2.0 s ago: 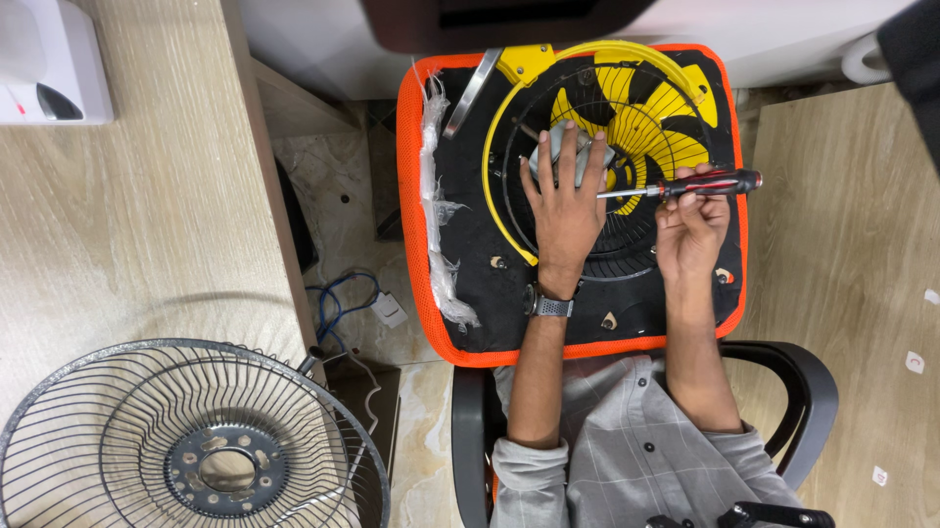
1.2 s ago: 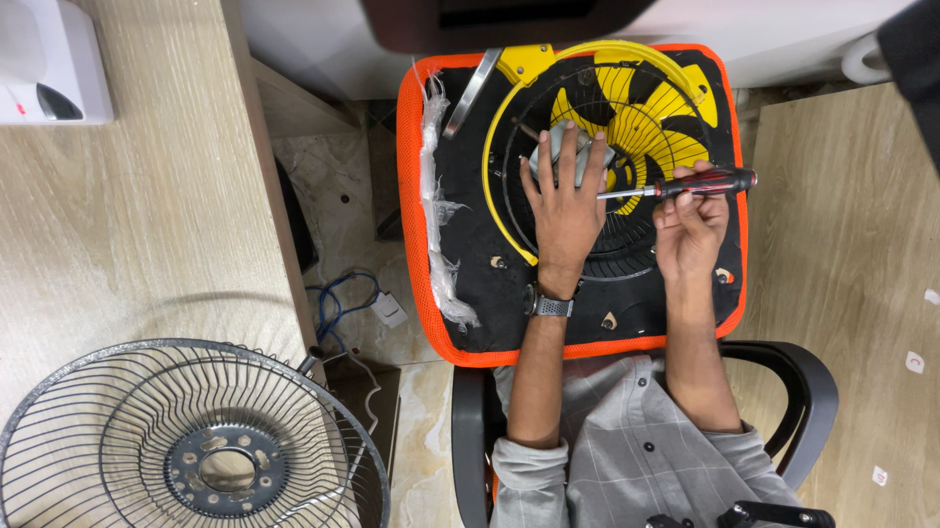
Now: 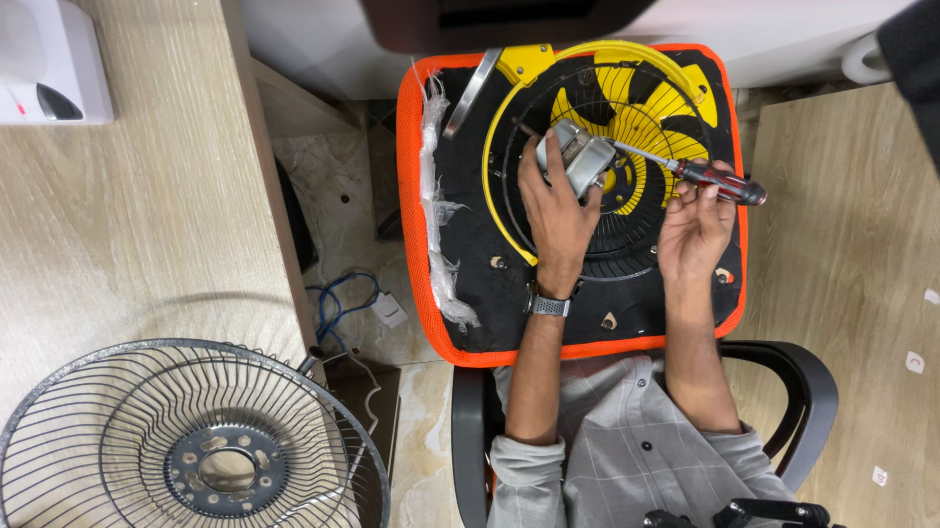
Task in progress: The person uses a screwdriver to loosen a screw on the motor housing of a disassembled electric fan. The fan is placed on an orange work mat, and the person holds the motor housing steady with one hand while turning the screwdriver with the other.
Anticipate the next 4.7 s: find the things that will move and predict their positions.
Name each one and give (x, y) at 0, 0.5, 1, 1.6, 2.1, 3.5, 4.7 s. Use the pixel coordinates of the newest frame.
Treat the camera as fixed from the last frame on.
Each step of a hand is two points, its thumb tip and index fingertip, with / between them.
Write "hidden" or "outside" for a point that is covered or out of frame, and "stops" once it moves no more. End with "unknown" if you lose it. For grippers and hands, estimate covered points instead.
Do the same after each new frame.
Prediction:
right hand: (713, 185)/(719, 164) (701, 189)/(715, 169) (693, 196)/(713, 182) (695, 195)/(723, 171) (696, 193)/(725, 168) (703, 188)/(708, 183) (702, 185)/(709, 171)

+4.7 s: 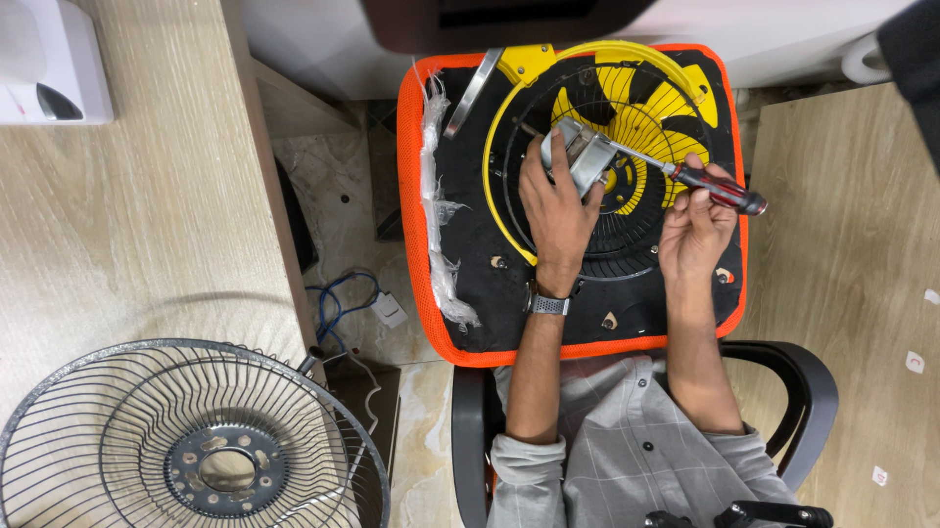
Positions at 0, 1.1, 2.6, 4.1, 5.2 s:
right hand: (704, 184)/(711, 170) (701, 195)/(712, 185) (700, 196)/(706, 186) (701, 177)/(711, 176) (700, 194)/(729, 164)

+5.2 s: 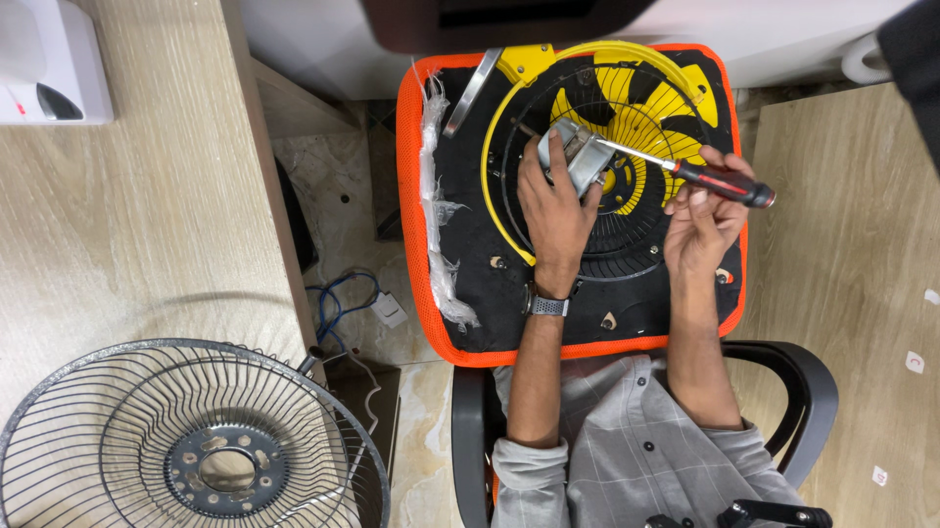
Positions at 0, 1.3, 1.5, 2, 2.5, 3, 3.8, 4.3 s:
red and black screwdriver: (684, 170) (682, 176) (690, 166) (666, 169) (696, 169) (688, 181) (669, 189) (666, 191)
right hand: (699, 194)/(728, 164) (699, 188)/(727, 173) (716, 187)/(759, 161) (684, 190)/(715, 178) (755, 195)/(753, 173) (756, 197)/(751, 182) (732, 205)/(739, 185) (706, 215)/(736, 192)

